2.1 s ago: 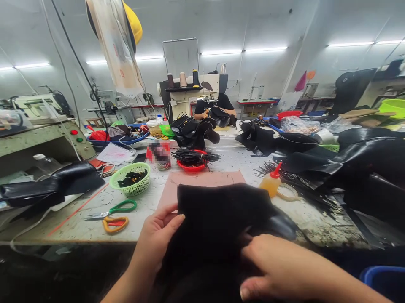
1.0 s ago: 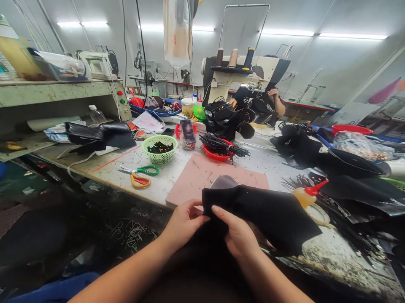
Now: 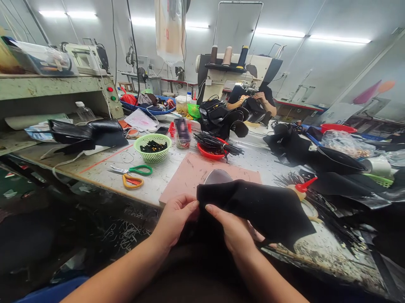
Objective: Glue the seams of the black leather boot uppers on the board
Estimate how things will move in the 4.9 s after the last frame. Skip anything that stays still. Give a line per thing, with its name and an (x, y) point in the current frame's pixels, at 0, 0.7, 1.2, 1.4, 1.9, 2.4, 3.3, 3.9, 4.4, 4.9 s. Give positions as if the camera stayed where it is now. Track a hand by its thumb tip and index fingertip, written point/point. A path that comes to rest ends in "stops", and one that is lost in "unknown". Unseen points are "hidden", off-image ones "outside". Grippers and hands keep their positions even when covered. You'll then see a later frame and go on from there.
black leather boot upper: (246, 210) (247, 210) (246, 210) (247, 209) (250, 211) (244, 212) (246, 207) (235, 217) (228, 219) (220, 242)
left hand: (204, 201)/(201, 205) (205, 202)/(204, 205) (205, 195)/(199, 205) (207, 196)/(200, 207) (214, 211)/(211, 206) (211, 201)/(206, 211) (210, 207)/(206, 211) (193, 229)/(186, 243) (214, 251)/(230, 211) (218, 228)/(229, 204)

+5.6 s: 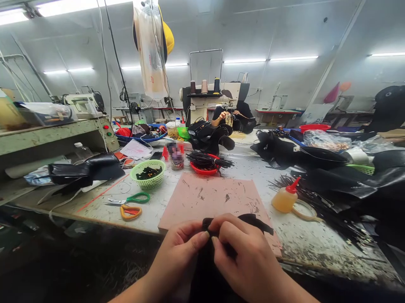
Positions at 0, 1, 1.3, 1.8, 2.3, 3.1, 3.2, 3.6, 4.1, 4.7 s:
black leather boot upper: (209, 261) (212, 251) (212, 251) (207, 245) (209, 250) (206, 249) (208, 248) (209, 243) (213, 237) (214, 239)
left hand: (210, 234)/(216, 223) (202, 218)/(204, 210) (203, 220)/(203, 216) (197, 214)/(189, 209) (198, 215)/(196, 209) (204, 233)/(205, 236) (206, 232)/(205, 236) (209, 231)/(218, 230) (221, 221)/(213, 224) (222, 225)/(224, 226)
right hand: (220, 238)/(220, 250) (223, 227)/(223, 238) (222, 225)/(224, 237) (221, 224)/(218, 224) (222, 229)/(228, 238) (217, 223)/(221, 225) (223, 220)/(228, 224) (227, 218)/(231, 225) (235, 213)/(237, 223) (232, 214)/(236, 224)

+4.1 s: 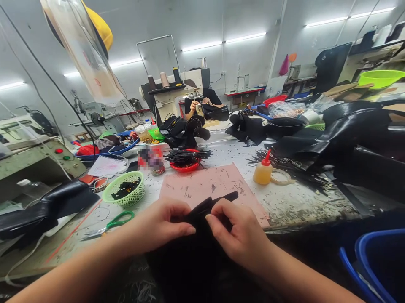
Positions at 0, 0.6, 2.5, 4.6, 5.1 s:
black leather boot upper: (193, 251) (193, 255) (248, 105) (240, 128) (240, 128)
black leather boot upper: (47, 212) (47, 212) hidden hidden (210, 222)
left hand: (199, 230)/(193, 233) (199, 235)/(205, 231) unknown
right hand: (211, 216)/(216, 225) (210, 217)/(215, 226) (258, 108)/(258, 108) unknown

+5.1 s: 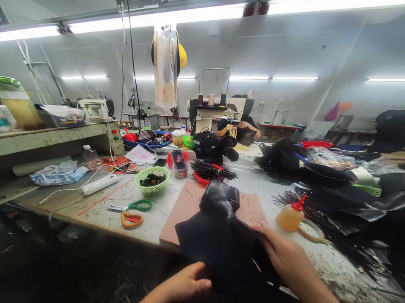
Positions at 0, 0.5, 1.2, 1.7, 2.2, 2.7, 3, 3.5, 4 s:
black leather boot upper: (221, 240) (234, 221) (215, 241) (215, 265) (222, 270) (218, 275) (219, 278) (219, 282) (215, 285)
left hand: (212, 282)/(215, 269) (216, 185)/(210, 171) (189, 237)/(209, 209) (210, 214)/(214, 210) (212, 221)/(219, 221) (212, 224)/(216, 228) (211, 226)/(216, 229) (213, 227)/(219, 230) (212, 254)/(230, 227)
right hand: (264, 237)/(251, 230) (258, 255)/(245, 248) (227, 218)/(237, 177) (236, 252)/(224, 227) (246, 246)/(239, 237) (227, 243)/(233, 252) (227, 246)/(232, 253) (223, 244)/(231, 254) (221, 242)/(216, 231)

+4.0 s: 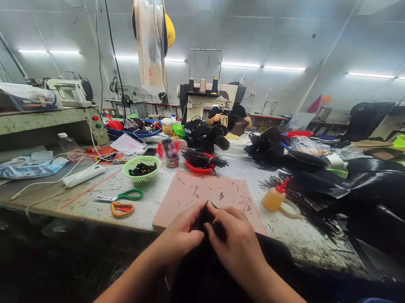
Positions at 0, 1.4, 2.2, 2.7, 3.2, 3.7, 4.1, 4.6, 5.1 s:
black leather boot upper: (206, 263) (193, 275) (194, 284) (198, 280) (193, 279) (201, 269) (200, 275) (208, 268) (209, 270)
left hand: (203, 236)/(220, 210) (186, 243)/(188, 233) (188, 243)/(187, 252) (184, 241)/(185, 256) (194, 253)/(187, 255) (197, 246)/(207, 237) (203, 246)/(211, 240) (205, 241)/(216, 233) (211, 240)/(206, 240)
right hand: (212, 224)/(206, 214) (187, 243)/(194, 249) (190, 243)/(198, 255) (199, 243)/(206, 244) (201, 235)/(205, 244) (210, 232)/(211, 234) (207, 234)/(208, 239) (215, 228)/(214, 235) (215, 225)/(212, 223)

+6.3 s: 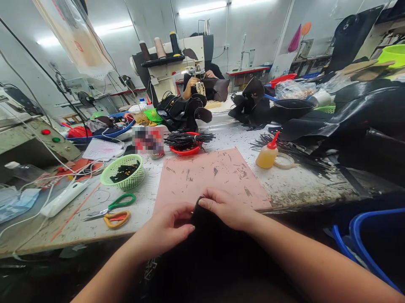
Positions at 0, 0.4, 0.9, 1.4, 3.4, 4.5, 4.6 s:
black leather boot upper: (209, 246) (208, 247) (206, 249) (206, 249) (219, 201) (239, 199) (233, 205)
left hand: (196, 229)/(211, 214) (193, 232)/(204, 216) (196, 233)/(203, 220) (197, 231)/(203, 218) (198, 239)/(211, 229) (224, 235)/(234, 231) (214, 225)/(214, 235)
right hand: (199, 201)/(203, 207) (199, 203)/(202, 208) (196, 212)/(199, 210) (196, 214)/(200, 210) (248, 187)/(246, 175) (253, 255)/(270, 256) (263, 258)/(277, 258)

